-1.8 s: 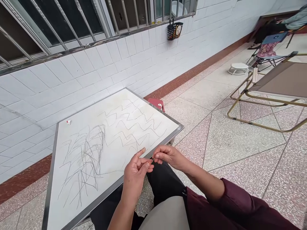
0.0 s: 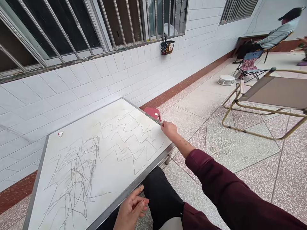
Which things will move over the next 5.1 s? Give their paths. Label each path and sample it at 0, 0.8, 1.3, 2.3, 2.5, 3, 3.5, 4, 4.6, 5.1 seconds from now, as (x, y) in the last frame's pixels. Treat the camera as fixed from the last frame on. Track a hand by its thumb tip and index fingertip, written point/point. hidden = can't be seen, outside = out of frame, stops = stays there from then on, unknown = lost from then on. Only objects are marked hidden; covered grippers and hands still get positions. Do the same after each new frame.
thin bent metal wire: (105, 194) (105, 194) (105, 194) (101, 196) (97, 192) (89, 229) (108, 228) outside (113, 226) outside
left hand: (143, 197)/(142, 187) (136, 200)/(137, 192) (132, 220)/(137, 215) outside outside outside/(68, 223) outside/(103, 220) outside/(100, 216) outside/(104, 220) outside/(105, 224)
right hand: (164, 127)/(162, 127) (170, 119)/(168, 120) (139, 204)/(142, 211) (110, 195)/(110, 197) (107, 192)/(108, 195) (107, 225)/(114, 220) (112, 226)/(112, 222) outside (120, 229)/(118, 221) (124, 227)/(119, 219)

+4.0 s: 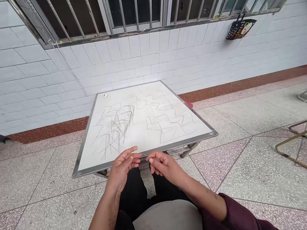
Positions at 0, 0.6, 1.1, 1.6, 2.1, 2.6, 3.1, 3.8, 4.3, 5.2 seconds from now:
thin bent metal wire: (143, 158) (145, 158) (143, 161) (143, 158) (141, 165) (142, 159) (142, 159) (139, 156) stops
left hand: (136, 155)/(136, 149) (139, 160)/(138, 153) (140, 164)/(139, 154) (135, 161)/(134, 154) (147, 160)/(144, 154) (139, 154)/(135, 147) (143, 156)/(140, 150) (146, 159)/(144, 153) (146, 160)/(144, 156) (146, 160)/(145, 159)
right hand: (148, 159)/(148, 163) (152, 160)/(148, 158) (154, 162)/(149, 157) (153, 159)/(150, 157) (148, 164)/(149, 168) (151, 166)/(150, 170) (150, 167)/(150, 170) (150, 168)/(151, 168) (148, 170)/(148, 168) (150, 172)/(147, 174)

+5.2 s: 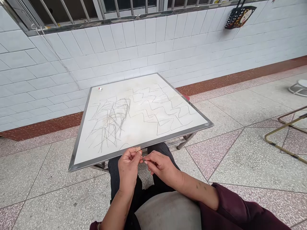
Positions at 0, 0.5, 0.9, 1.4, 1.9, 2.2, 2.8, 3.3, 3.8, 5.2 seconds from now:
thin bent metal wire: (136, 148) (137, 148) (138, 149) (138, 148) (139, 149) (138, 149) (137, 149) (135, 149) (135, 150) (132, 154)
left hand: (142, 151)/(141, 150) (144, 154)/(143, 151) (149, 156)/(148, 151) (147, 156)/(147, 152) (150, 158)/(150, 152) (147, 155)/(147, 151) (150, 157)/(148, 148) (150, 157)/(147, 147) (152, 158)/(148, 148) (152, 160)/(145, 147)
right hand: (146, 162)/(143, 164) (148, 163)/(146, 169) (149, 164)/(149, 167) (150, 165)/(147, 168) (152, 164)/(149, 167) (152, 163)/(150, 159) (154, 157)/(152, 155) (153, 151)/(152, 152) (154, 150)/(152, 150) (154, 155)/(152, 153)

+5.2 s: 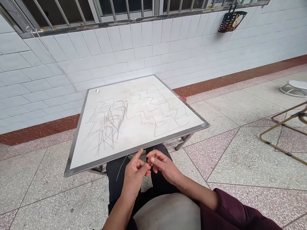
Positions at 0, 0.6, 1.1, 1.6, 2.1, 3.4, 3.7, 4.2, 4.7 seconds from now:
thin bent metal wire: (130, 157) (149, 139) (147, 139) (150, 141) (144, 160) (150, 142) (147, 152) (133, 143) (135, 143)
left hand: (150, 162)/(142, 150) (145, 158)/(145, 153) (135, 152)/(137, 150) (127, 150)/(130, 148) (143, 154)/(142, 149) (139, 154)/(139, 150) (146, 156)/(146, 151) (139, 152)/(139, 148) (142, 153)/(143, 151)
right hand: (152, 158)/(150, 156) (155, 150)/(156, 153) (154, 151)/(156, 153) (156, 150)/(157, 152) (146, 164)/(147, 163) (153, 139)/(156, 144) (145, 145)/(150, 147) (152, 167)/(147, 159) (150, 157)/(149, 156)

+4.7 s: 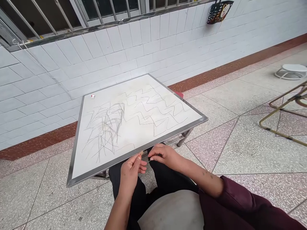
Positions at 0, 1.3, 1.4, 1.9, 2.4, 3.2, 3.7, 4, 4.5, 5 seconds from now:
thin bent metal wire: (134, 146) (135, 140) (135, 139) (134, 139) (131, 142) (130, 146) stops
left hand: (142, 155)/(143, 153) (143, 156)/(138, 146) (143, 156)/(138, 146) (144, 155)/(138, 146) (143, 154)/(135, 146) (140, 151)/(131, 143) (140, 150)/(131, 144) (140, 151)/(133, 145) (139, 151)/(130, 143) (139, 151)/(129, 143)

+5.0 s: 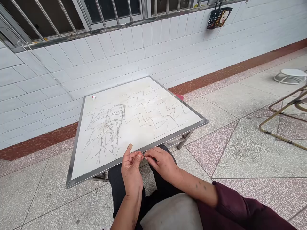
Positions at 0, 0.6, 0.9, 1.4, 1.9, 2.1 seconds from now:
thin bent metal wire: (130, 149) (131, 150) (131, 150) (131, 147) (132, 144) (133, 143)
left hand: (139, 153)/(130, 144) (142, 154)/(134, 146) (141, 155)/(134, 147) (144, 157)/(138, 148) (146, 160)/(142, 149) (145, 161)/(142, 151)
right hand: (147, 157)/(145, 159) (147, 158)/(145, 160) (147, 158)/(144, 160) (146, 161)/(145, 165) (147, 164)/(147, 164) (148, 165)/(147, 165)

